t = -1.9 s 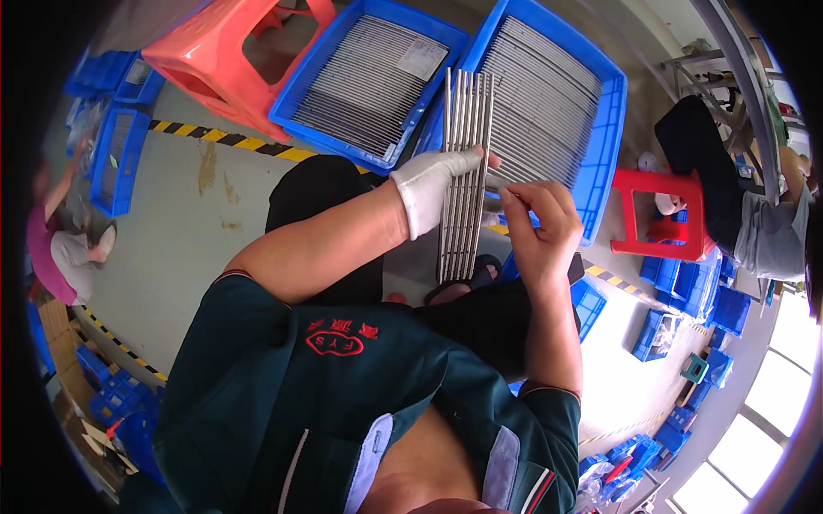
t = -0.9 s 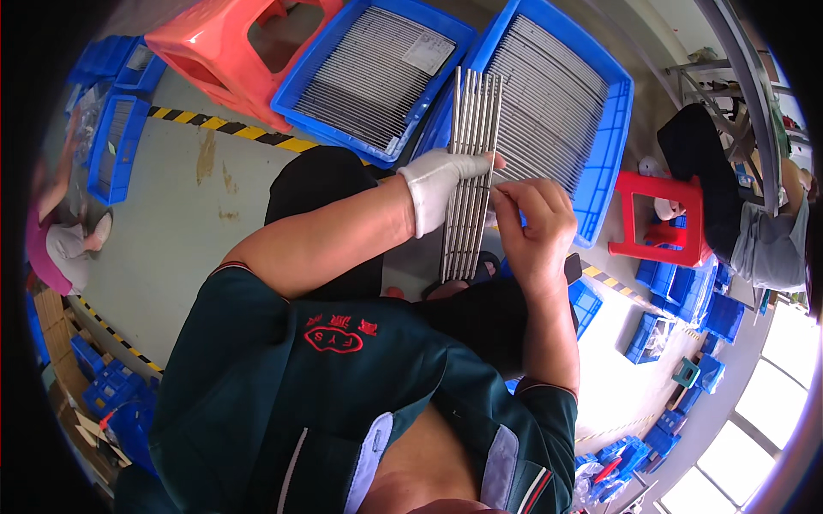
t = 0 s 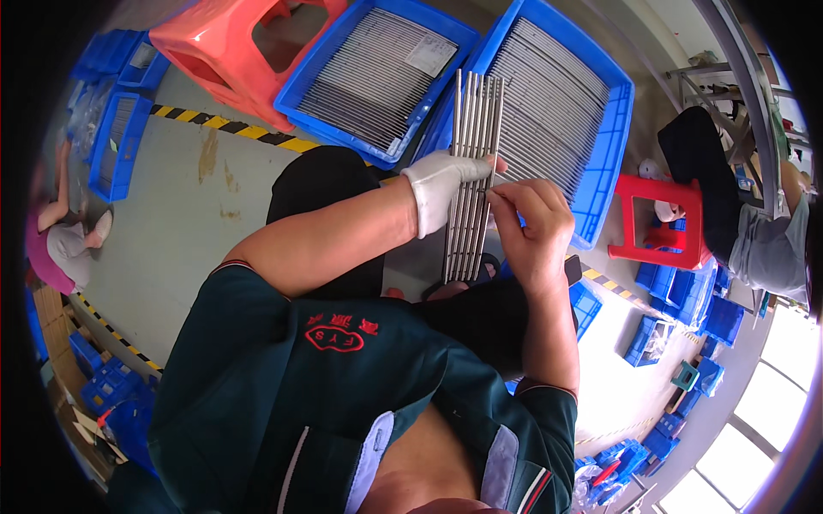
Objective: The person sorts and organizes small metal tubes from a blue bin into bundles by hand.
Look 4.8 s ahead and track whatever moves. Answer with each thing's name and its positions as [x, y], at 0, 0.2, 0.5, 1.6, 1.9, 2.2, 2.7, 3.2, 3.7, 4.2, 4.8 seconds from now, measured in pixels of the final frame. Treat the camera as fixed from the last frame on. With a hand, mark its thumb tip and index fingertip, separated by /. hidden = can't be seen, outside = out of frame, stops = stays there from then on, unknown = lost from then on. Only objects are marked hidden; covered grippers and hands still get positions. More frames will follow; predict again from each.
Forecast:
bundle of metal tubes: [472, 177] [473, 177] [473, 178] [478, 178] [476, 178] [476, 178] [474, 178] [473, 175] [458, 153] stops
thin metal pin: [484, 190] [483, 190] [487, 191] [469, 191] [472, 189] [468, 189] [472, 190] [487, 192] [502, 195] hidden hidden
left hand: [492, 161]/[502, 169] [492, 160]/[504, 169] [493, 159]/[506, 169] [494, 160]/[508, 168] [494, 161]/[509, 168] [493, 160]/[508, 167] [492, 162]/[505, 167] [489, 154]/[500, 160] [480, 133]/[489, 129] stops
right hand: [498, 198]/[501, 194] [497, 197]/[501, 193] [499, 199]/[504, 195] [484, 197]/[488, 193] [488, 198]/[494, 193] [482, 198]/[487, 192] [485, 199]/[492, 195] [467, 193]/[472, 184] [514, 202]/[518, 202] [497, 205]/[502, 201] [491, 206]/[494, 205]

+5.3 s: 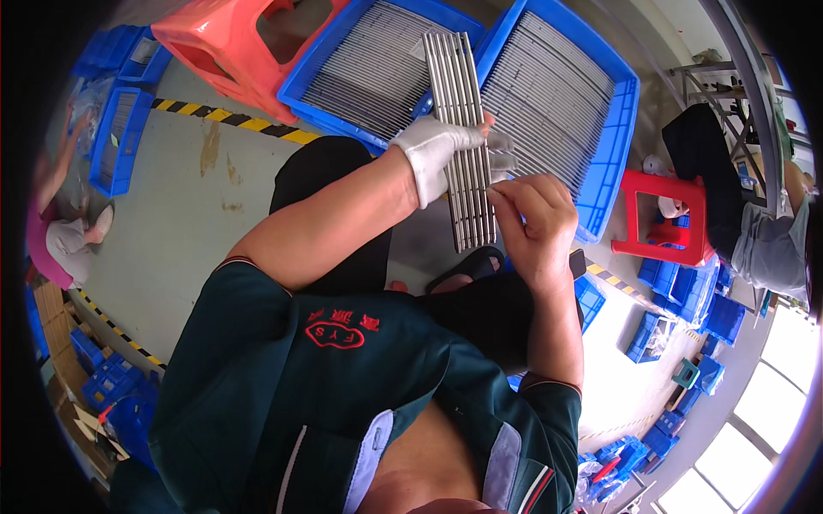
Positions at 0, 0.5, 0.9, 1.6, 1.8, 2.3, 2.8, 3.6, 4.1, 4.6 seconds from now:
right hand: [497, 195]/[501, 191] [494, 198]/[498, 190] [500, 197]/[506, 193] [489, 201]/[494, 195] [497, 204]/[503, 198] [486, 202]/[492, 196] [485, 203]/[491, 197] [489, 201]/[491, 193] [484, 204]/[490, 200] [474, 207]/[478, 200]

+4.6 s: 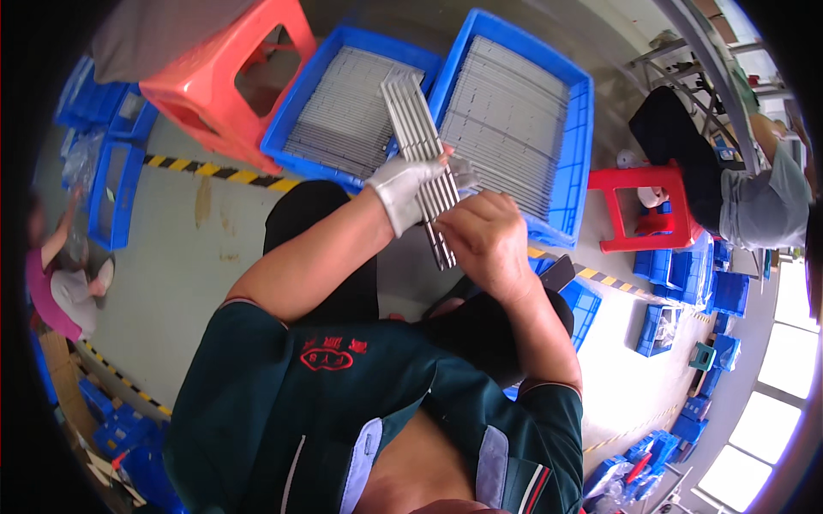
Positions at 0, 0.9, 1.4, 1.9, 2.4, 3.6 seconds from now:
bundle of metal tubes: [426, 170] [422, 165] [483, 128] [487, 144] [488, 138] hidden
left hand: [447, 160]/[453, 150] [442, 154]/[445, 149] [527, 116]/[499, 123] [498, 155]/[493, 142] [504, 173]/[518, 139] [459, 48]/[437, 66]
right hand: [447, 228]/[448, 221] [444, 219]/[451, 216] [486, 327]/[493, 325] [499, 345]/[515, 335] [502, 346]/[519, 333] [501, 354]/[518, 348]

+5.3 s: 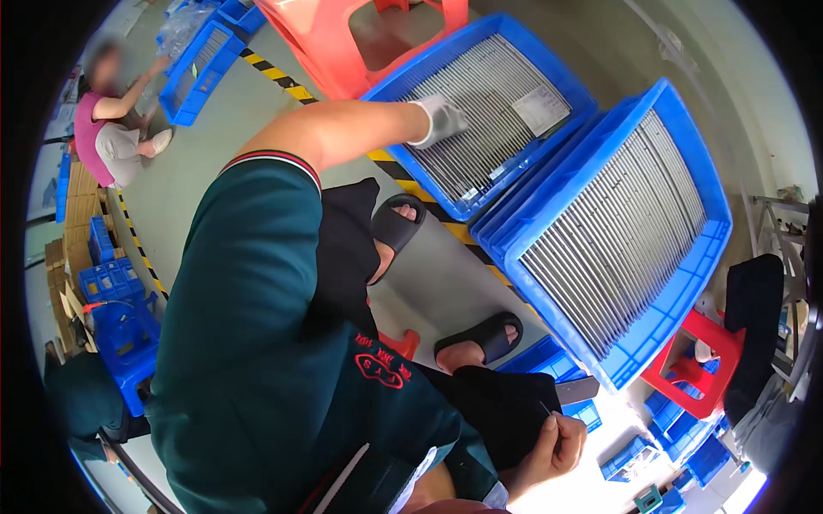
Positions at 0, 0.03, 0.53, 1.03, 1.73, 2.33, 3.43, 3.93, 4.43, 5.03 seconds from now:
bundle of metal tubes: [450, 131] [450, 131] [449, 139] [446, 139] [470, 94] [468, 236] [443, 384] [501, 368] [500, 359] [509, 355]
thin metal pin: [545, 407] [545, 406] [541, 403] [540, 400] [531, 392] hidden [536, 303] [573, 285] [602, 270] [602, 273]
left hand: [433, 129]/[451, 127] [434, 132]/[452, 130] [459, 135]/[457, 135] [455, 137]/[450, 139] [479, 98]/[498, 96] [495, 243]/[536, 224] [451, 408]/[473, 395] [515, 396]/[533, 380] [514, 388]/[529, 378] [524, 378]/[531, 375]
right hand: [549, 417]/[551, 421] [549, 416]/[551, 420] [547, 410]/[548, 414] [544, 408]/[549, 410] [535, 402]/[542, 405] [576, 399]/[574, 397] [543, 320]/[539, 302] unknown

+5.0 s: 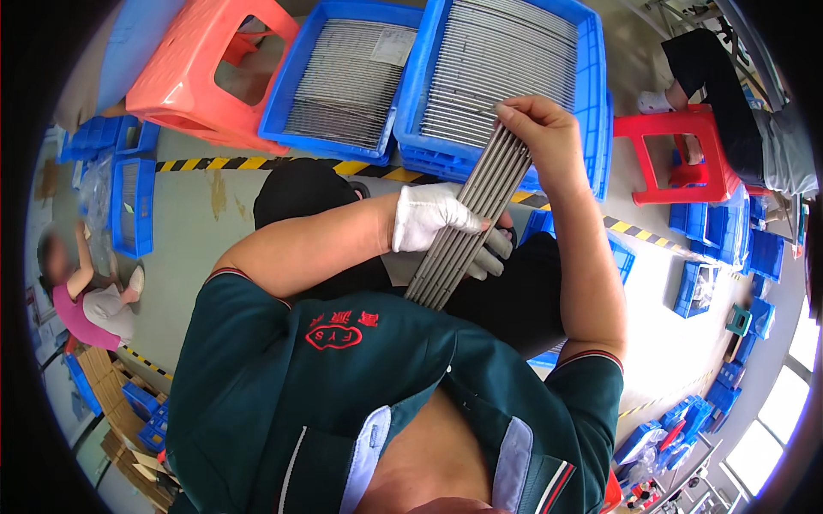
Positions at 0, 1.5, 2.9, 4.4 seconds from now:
bundle of metal tubes: [469, 216] [468, 200] [468, 200] [460, 153]
thin metal pin: [492, 107] [492, 100] [501, 102] [471, 132]
left hand: [491, 223]/[505, 225] [487, 206]/[500, 205] [486, 205]/[499, 203] [478, 161]/[485, 148]
right hand: [501, 109]/[497, 106] [499, 101]/[499, 101] [508, 99]/[507, 101] [496, 136]/[491, 132]

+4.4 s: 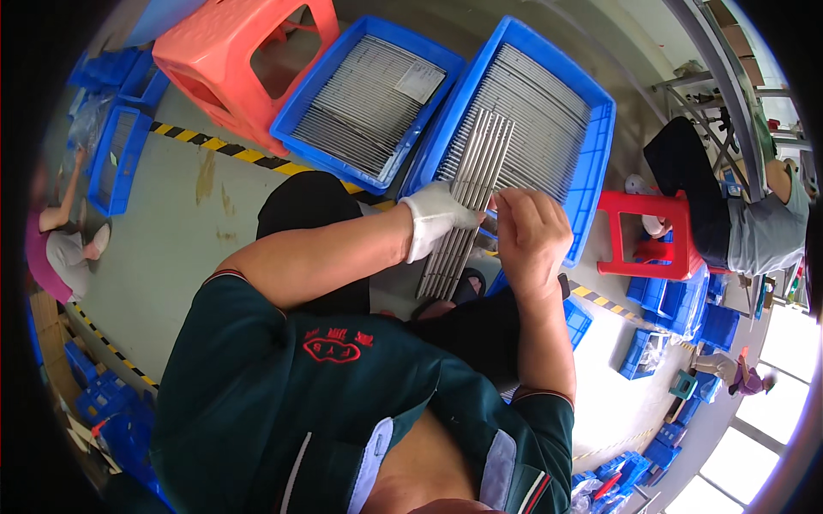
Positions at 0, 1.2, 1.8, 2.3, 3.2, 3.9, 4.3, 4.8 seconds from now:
thin metal pin: [487, 191] [486, 192] hidden hidden [479, 194] [471, 192] [473, 192] [462, 193]
left hand: [483, 216]/[489, 206] [491, 222]/[496, 211] [491, 225]/[492, 209] [487, 227]/[492, 212] [489, 234]/[499, 214] [488, 233]/[497, 216] [486, 234]/[499, 218] [487, 225]/[498, 220]
right hand: [507, 200]/[506, 196] [499, 197]/[503, 196] [497, 201]/[497, 199] [491, 200]/[492, 199] [490, 201]/[493, 201] [486, 202]/[491, 201] [486, 200]/[493, 199] [478, 199]/[484, 198]

